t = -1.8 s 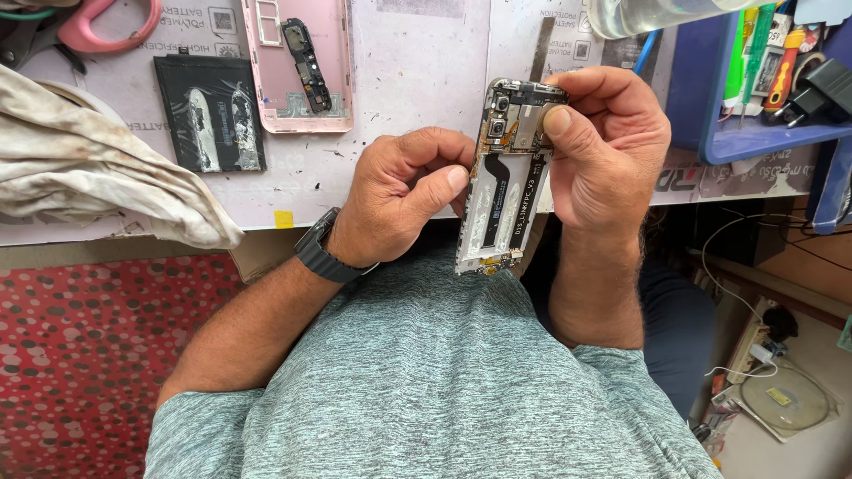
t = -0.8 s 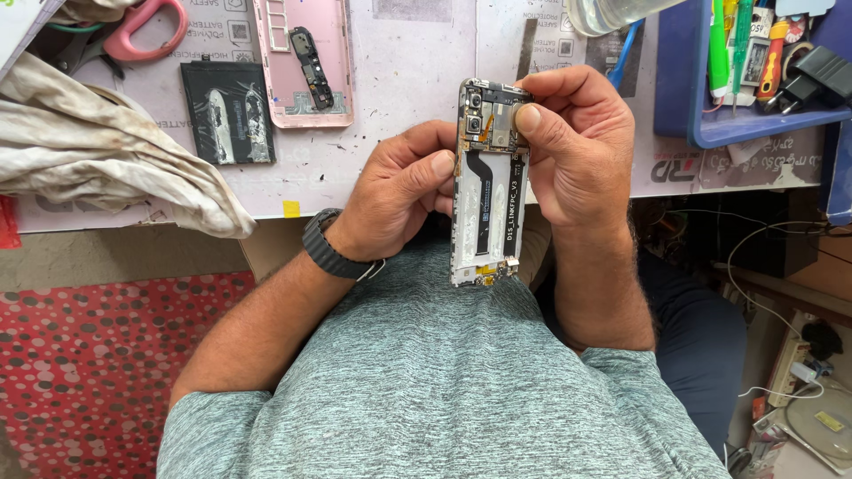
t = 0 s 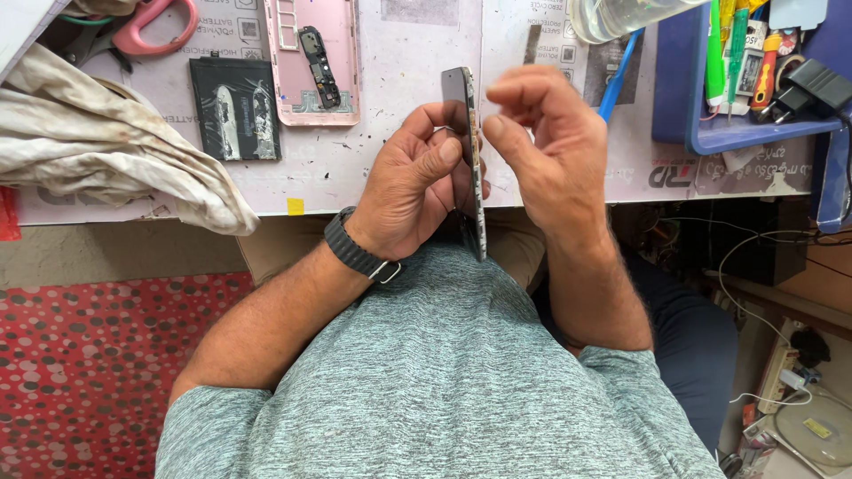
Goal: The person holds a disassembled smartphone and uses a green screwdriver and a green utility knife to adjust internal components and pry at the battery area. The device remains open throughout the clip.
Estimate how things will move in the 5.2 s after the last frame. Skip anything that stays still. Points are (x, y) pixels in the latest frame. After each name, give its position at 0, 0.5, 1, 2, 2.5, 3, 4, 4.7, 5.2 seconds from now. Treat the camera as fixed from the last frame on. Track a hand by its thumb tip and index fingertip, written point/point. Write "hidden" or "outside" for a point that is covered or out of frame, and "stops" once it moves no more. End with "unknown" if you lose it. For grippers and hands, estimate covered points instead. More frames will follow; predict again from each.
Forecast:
disassembled smartphone: (469, 162) (470, 157) (469, 158) (475, 160) (476, 160) (476, 160) (471, 161) (447, 161) (431, 155)
left hand: (447, 145)/(468, 115) (462, 154)/(460, 109) (470, 159)/(460, 108) (466, 158)/(467, 109) (466, 157)/(469, 109) (467, 157)/(469, 111) (461, 155)/(469, 107) (414, 138)/(474, 112) (390, 107)/(481, 94)
right hand: (485, 121)/(493, 103) (502, 161)/(490, 158) (501, 169)/(498, 162) (500, 161)/(493, 163) (503, 154)/(493, 162) (500, 157)/(493, 165) (487, 159)/(487, 165) (469, 168)/(474, 161) (508, 160)/(541, 147)

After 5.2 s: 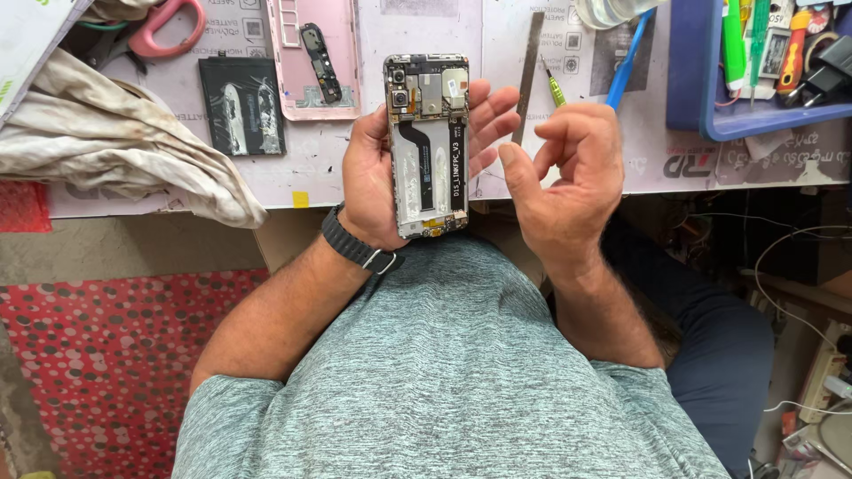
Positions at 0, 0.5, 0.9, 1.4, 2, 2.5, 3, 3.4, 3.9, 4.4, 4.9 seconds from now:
disassembled smartphone: (430, 146) (446, 143) (449, 132) (453, 130) (455, 133) (458, 141) (455, 139) (459, 135) stops
left hand: (387, 98)/(480, 82) (360, 91)/(436, 73) (424, 145)/(398, 81) (425, 141)/(412, 81) (420, 137)/(414, 74) (424, 138)/(426, 79) (423, 143)/(420, 81) (427, 141)/(413, 70) (428, 143)/(439, 122) (431, 146)/(412, 109) (428, 150)/(404, 109)
right hand: (509, 150)/(543, 136) (480, 167)/(496, 130) (480, 158)/(502, 131) (473, 160)/(496, 137) (473, 161)/(493, 138) (478, 179)/(505, 145) (473, 174)/(500, 136) (476, 164)/(495, 120) (476, 167)/(493, 127) stops

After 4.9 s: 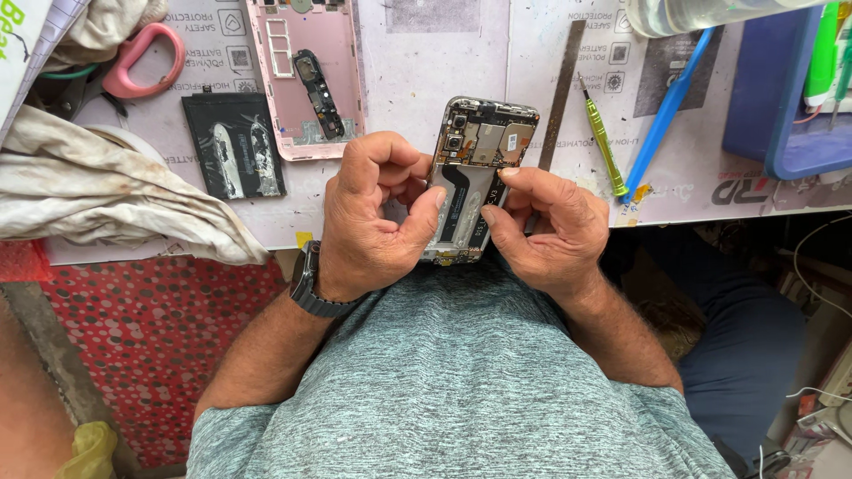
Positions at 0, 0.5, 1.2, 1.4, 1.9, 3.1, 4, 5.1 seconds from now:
left hand: (436, 191)/(409, 153) (441, 192)/(413, 148) (446, 201)/(418, 170) (447, 202)/(421, 172) (448, 197)/(419, 162) (440, 191)/(438, 131) stops
right hand: (488, 204)/(510, 172) (502, 178)/(559, 137) (486, 191)/(542, 132) (480, 184)/(527, 126) (472, 178)/(516, 115) (523, 155)/(535, 103) (550, 136)/(538, 109) (540, 144)/(535, 105)

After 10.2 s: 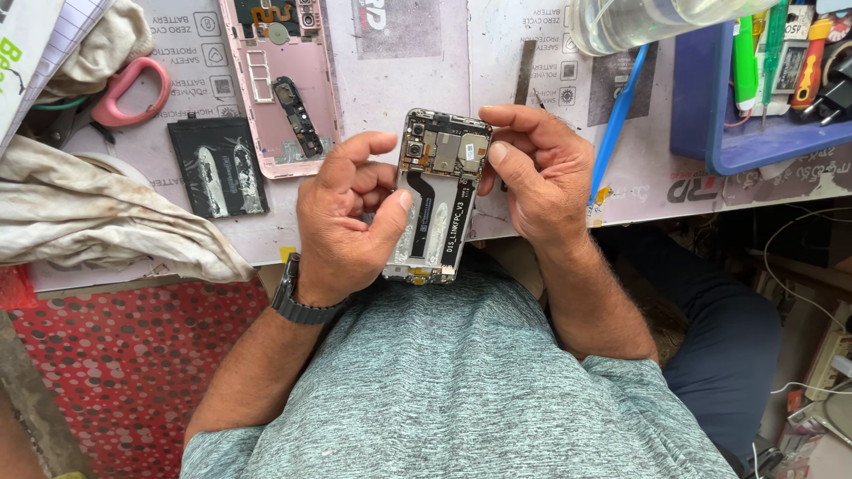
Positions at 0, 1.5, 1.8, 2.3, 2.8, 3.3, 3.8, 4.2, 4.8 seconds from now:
disassembled smartphone: (437, 196) (436, 196) (438, 196) (438, 197) (437, 197) (438, 195) (438, 189) (414, 178) (432, 158)
left hand: (403, 193)/(387, 137) (398, 191)/(382, 133) (400, 191)/(383, 133) (401, 194)/(385, 136) (399, 193)/(385, 136) (400, 192)/(387, 135) (405, 190)/(389, 135) (393, 172)/(370, 126) (399, 160)/(379, 115)
right hand: (497, 147)/(487, 114) (499, 155)/(494, 118) (498, 154)/(493, 117) (499, 155)/(494, 118) (498, 154)/(494, 117) (499, 154)/(493, 116) (510, 139)/(524, 114) (484, 140)/(499, 137) (478, 165)/(493, 156)

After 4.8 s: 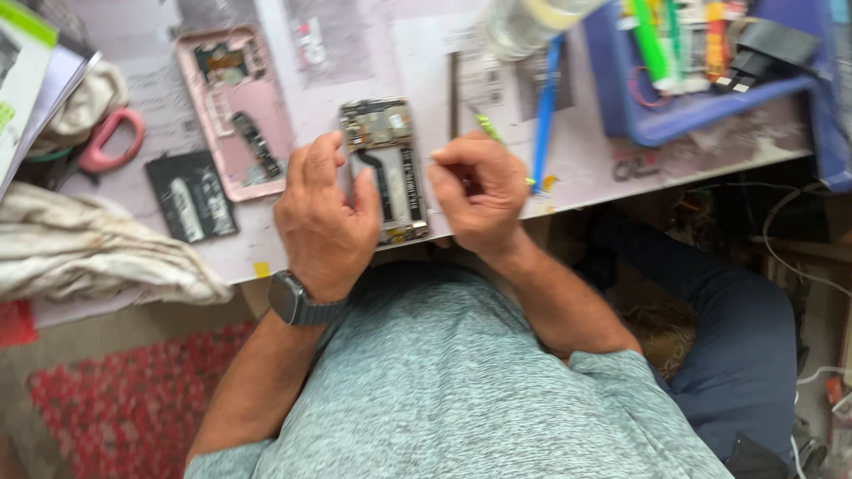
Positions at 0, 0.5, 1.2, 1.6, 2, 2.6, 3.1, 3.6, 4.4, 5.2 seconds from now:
green precision screwdriver: (498, 140) (498, 140) (498, 140) (498, 140) (527, 121) (489, 114) (436, 67) (420, 73) (413, 67) (371, 75)
left hand: (361, 171)/(335, 133) (353, 161)/(344, 146) (350, 189)/(339, 188) (355, 187)/(344, 190) (355, 197)/(332, 170) (306, 122)/(311, 112) (362, 124)/(339, 95) (367, 123)/(336, 89) (374, 122)/(339, 75) (371, 128)/(338, 77)
right hand: (433, 168)/(444, 158) (408, 165)/(415, 154) (475, 185)/(480, 180) (533, 146)/(549, 134) (523, 134)/(535, 128) (476, 142)/(473, 112) (425, 83)/(463, 3) (427, 87)/(456, 22) (418, 77)/(447, 17) (363, 83)/(361, 54)

